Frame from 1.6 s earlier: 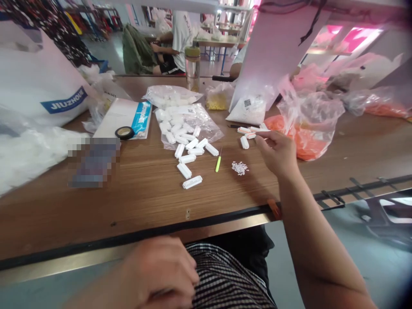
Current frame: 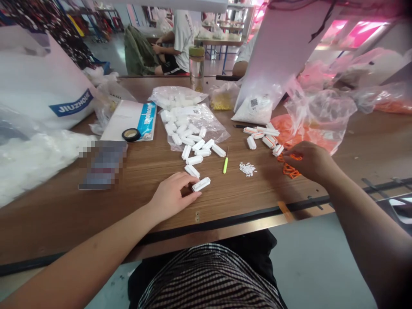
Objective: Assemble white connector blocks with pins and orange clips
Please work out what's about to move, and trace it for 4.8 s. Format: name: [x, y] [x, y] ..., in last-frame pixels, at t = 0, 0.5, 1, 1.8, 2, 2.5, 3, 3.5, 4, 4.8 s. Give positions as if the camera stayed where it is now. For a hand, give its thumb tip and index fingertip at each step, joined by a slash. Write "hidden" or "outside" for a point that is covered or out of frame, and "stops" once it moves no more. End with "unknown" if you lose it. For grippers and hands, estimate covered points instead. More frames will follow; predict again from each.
orange rectangular clip: [293, 156] [217, 176] [215, 178] [209, 180] [207, 179] [205, 180] [201, 178] stops
left hand: [199, 193]/[200, 183] [201, 190]/[203, 184] [210, 188]/[210, 180] [213, 190]/[210, 182] [212, 190]/[208, 181] [211, 189]/[209, 170] [208, 187]/[206, 174] [206, 185]/[207, 173] [204, 181]/[205, 168] [203, 181]/[206, 167]
right hand: [283, 159]/[284, 159] [218, 175]/[217, 177] [216, 174]/[216, 176] [212, 180]/[209, 180] [210, 182]/[207, 179] [205, 184]/[206, 180] [211, 186]/[209, 183] [213, 186]/[214, 187] [213, 185]/[213, 187] [213, 182]/[212, 184]

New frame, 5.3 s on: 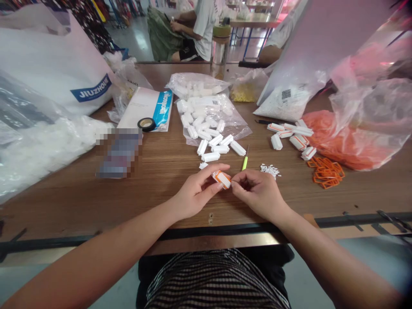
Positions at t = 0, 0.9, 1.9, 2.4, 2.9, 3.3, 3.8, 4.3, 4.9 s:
white connector block: [222, 179] [217, 179] [224, 190] [224, 187] [222, 178] [222, 177] [219, 179] [214, 196] [215, 188]
orange rectangular clip: [222, 179] [218, 177] [221, 189] [224, 188] hidden hidden hidden hidden hidden
left hand: [222, 187]/[229, 169] [223, 188]/[225, 169] [221, 187]/[232, 172] [223, 183]/[231, 176] [218, 176]/[224, 167] [219, 180]/[223, 169] [216, 175]/[223, 166] [218, 186]/[225, 169] [217, 179]/[228, 176]
right hand: [232, 184]/[233, 189] [224, 189]/[229, 187] [226, 186]/[229, 193] [228, 182]/[229, 183] [226, 187]/[222, 177] [228, 183]/[224, 176] [226, 187]/[218, 184] [222, 202]/[213, 183] [221, 194]/[220, 185]

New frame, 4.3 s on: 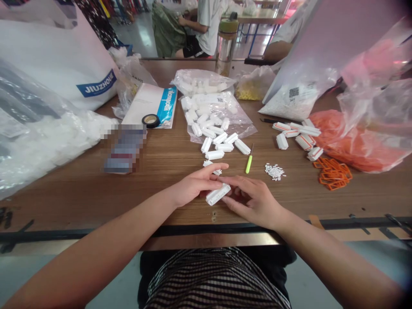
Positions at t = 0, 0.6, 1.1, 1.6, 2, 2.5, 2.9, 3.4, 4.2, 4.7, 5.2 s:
white connector block: [218, 194] [220, 186] [217, 189] [262, 164] [295, 145] stops
white connector block: [242, 147] [242, 147] [242, 147] [242, 147] [243, 146] [234, 182] [230, 185] [227, 184] [222, 190] [224, 193] [225, 193]
left hand: [222, 184]/[230, 167] [222, 177]/[232, 175] [223, 188]/[230, 178] [224, 184]/[229, 173] [225, 185]/[230, 178] [224, 197]/[227, 172] [225, 196]/[227, 177] [223, 190]/[228, 180] [217, 194]/[218, 192] [219, 198]/[216, 194] [219, 199]/[217, 194]
right hand: [226, 200]/[218, 181] [225, 193]/[224, 183] [224, 197]/[220, 186] [300, 142]/[310, 146] [244, 149]/[244, 145] [238, 190]/[233, 162] [235, 193]/[229, 168] [235, 188]/[237, 165] [244, 195]/[235, 184] [287, 175]/[285, 178] [286, 175]/[285, 179]

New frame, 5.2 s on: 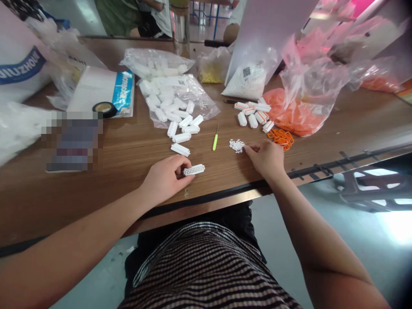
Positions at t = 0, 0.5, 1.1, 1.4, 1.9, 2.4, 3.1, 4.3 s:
white connector block: [194, 170] [188, 172] [179, 171] [179, 171] [180, 170] [187, 168] [184, 168] [182, 167]
small white pin: hidden [232, 149] [189, 170] [188, 170] hidden hidden hidden hidden
right hand: [246, 147]/[246, 150] [232, 149]/[234, 150] [193, 169]/[194, 173] [191, 170]/[192, 174] [195, 173]/[187, 170] [220, 144]/[218, 146] [238, 138]/[241, 141] [188, 178]/[183, 179]

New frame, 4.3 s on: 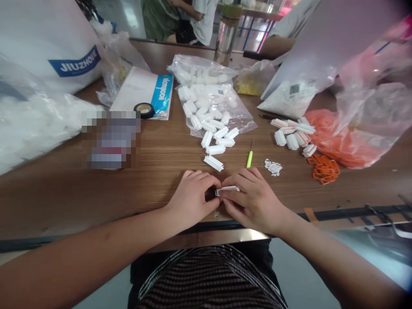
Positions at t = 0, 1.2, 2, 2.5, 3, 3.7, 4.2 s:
right hand: [226, 201]/[219, 200] [273, 160]/[273, 161] [275, 159]/[273, 159] [275, 159]/[277, 162] [258, 165]/[260, 168] [229, 192]/[226, 195] [256, 163]/[253, 166]

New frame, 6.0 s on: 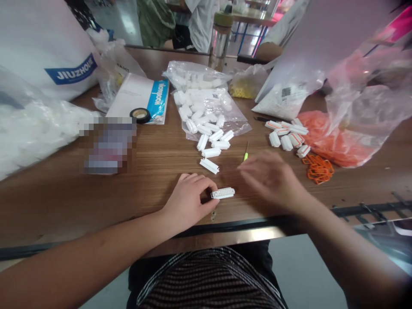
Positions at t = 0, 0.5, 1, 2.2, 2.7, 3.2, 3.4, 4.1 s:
right hand: [245, 173]/[240, 173] [261, 156]/[265, 160] [263, 159]/[263, 159] [228, 196]/[219, 195] [268, 166]/[267, 170] [280, 164]/[282, 169] [285, 165]/[283, 166] [283, 163]/[281, 162]

